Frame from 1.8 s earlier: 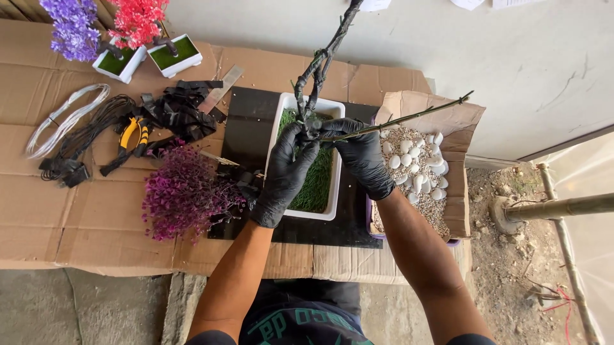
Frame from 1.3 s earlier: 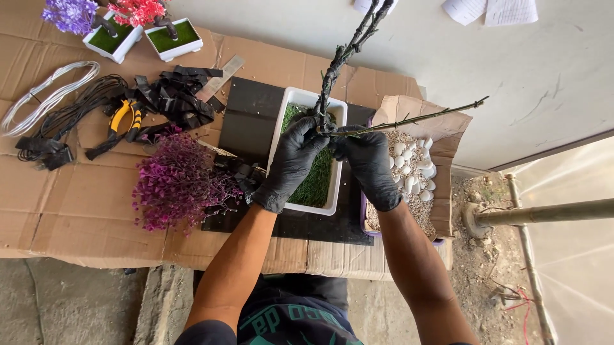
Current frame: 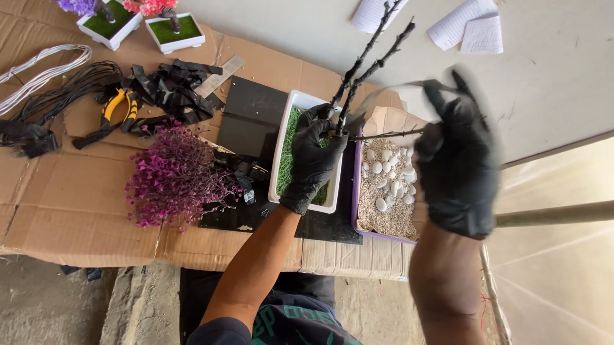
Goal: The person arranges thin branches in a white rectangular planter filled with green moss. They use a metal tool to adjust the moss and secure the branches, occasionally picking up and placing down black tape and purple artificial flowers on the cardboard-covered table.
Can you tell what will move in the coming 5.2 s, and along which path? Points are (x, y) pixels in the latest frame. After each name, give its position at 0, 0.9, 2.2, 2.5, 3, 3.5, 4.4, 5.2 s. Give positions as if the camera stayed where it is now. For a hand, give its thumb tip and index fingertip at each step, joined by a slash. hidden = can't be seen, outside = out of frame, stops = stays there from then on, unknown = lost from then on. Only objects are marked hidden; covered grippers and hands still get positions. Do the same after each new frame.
black tape strip: (389, 89) (346, 48) (346, 166) (394, 136) (358, 110) (352, 119) (361, 169) (358, 98)
left hand: (345, 132)/(341, 128) (353, 127)/(348, 126) (353, 146)/(349, 135) (355, 138)/(351, 135) (355, 133)/(349, 130) (355, 138)/(354, 128) (360, 152)/(356, 140) (352, 136)/(349, 132)
right hand: (454, 102)/(455, 74) (361, 118)/(368, 97) (359, 155)/(357, 167) (431, 127)/(419, 151) (367, 130)/(373, 108) (352, 137)/(363, 128) (359, 171)/(360, 178) (373, 133)/(385, 114)

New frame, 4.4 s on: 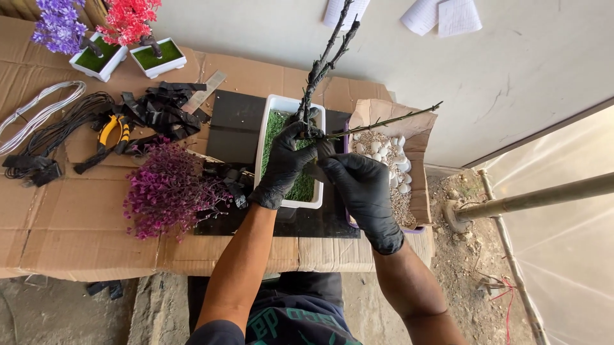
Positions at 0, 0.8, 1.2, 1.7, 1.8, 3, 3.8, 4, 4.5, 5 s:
black tape strip: (323, 156) (322, 90) (320, 92) (321, 127) (329, 143) (349, 84) (323, 68) (336, 81) (327, 123) (333, 135)
left hand: (328, 141)/(322, 129) (321, 127)/(318, 124) (319, 124)/(317, 120) (314, 134)/(310, 128) (309, 135)/(303, 126) (321, 133)/(318, 130) (324, 120)/(313, 128) (320, 130)/(319, 124) (328, 123)/(303, 123) (335, 126)/(309, 109)
right hand: (322, 158)/(324, 164) (342, 122)/(350, 101) (322, 109)/(321, 103) (323, 140)/(325, 133) (330, 150)/(328, 146) (468, 103)/(472, 85) (315, 113)/(314, 106) (325, 104)/(326, 81) (321, 138)/(318, 120) (321, 141)/(333, 121)

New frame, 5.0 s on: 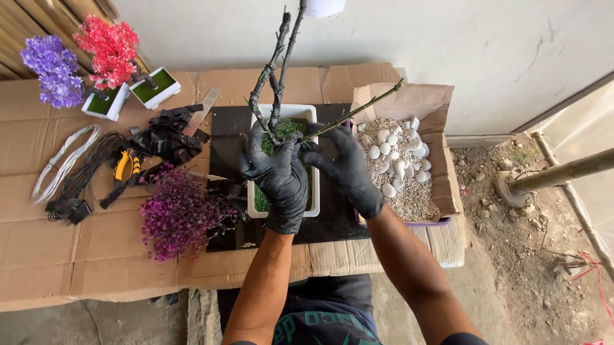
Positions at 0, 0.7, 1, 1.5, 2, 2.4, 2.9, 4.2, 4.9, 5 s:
black tape strip: (309, 146) (316, 135) (298, 132) (301, 148) (278, 155) (302, 170) (305, 113) (300, 155) (292, 123) (293, 110)
left hand: (313, 133)/(277, 123) (292, 154)/(273, 137) (295, 151)/(287, 142) (302, 146)/(298, 135) (292, 144)/(294, 139) (293, 134)/(289, 141) (295, 115)/(292, 115) (300, 137)/(303, 129) (294, 139)/(293, 136) (296, 135)/(294, 137)
right hand: (296, 155)/(307, 130) (312, 134)/(312, 133) (304, 125)/(305, 122) (299, 151)/(303, 157) (276, 151)/(277, 155) (317, 125)/(319, 115) (292, 98)/(292, 103) (295, 170)/(295, 166) (306, 142)/(297, 136) (349, 141)/(327, 143)

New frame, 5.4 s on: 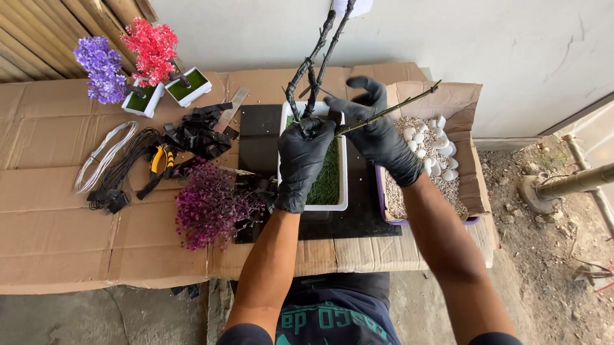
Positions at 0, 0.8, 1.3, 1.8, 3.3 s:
black tape strip: (315, 88) (335, 141) (337, 140) (331, 103) (325, 140)
right hand: (337, 119)/(342, 91) (337, 146)/(342, 148) (340, 145)/(347, 143) (342, 114)/(344, 108) (373, 139)/(362, 137)

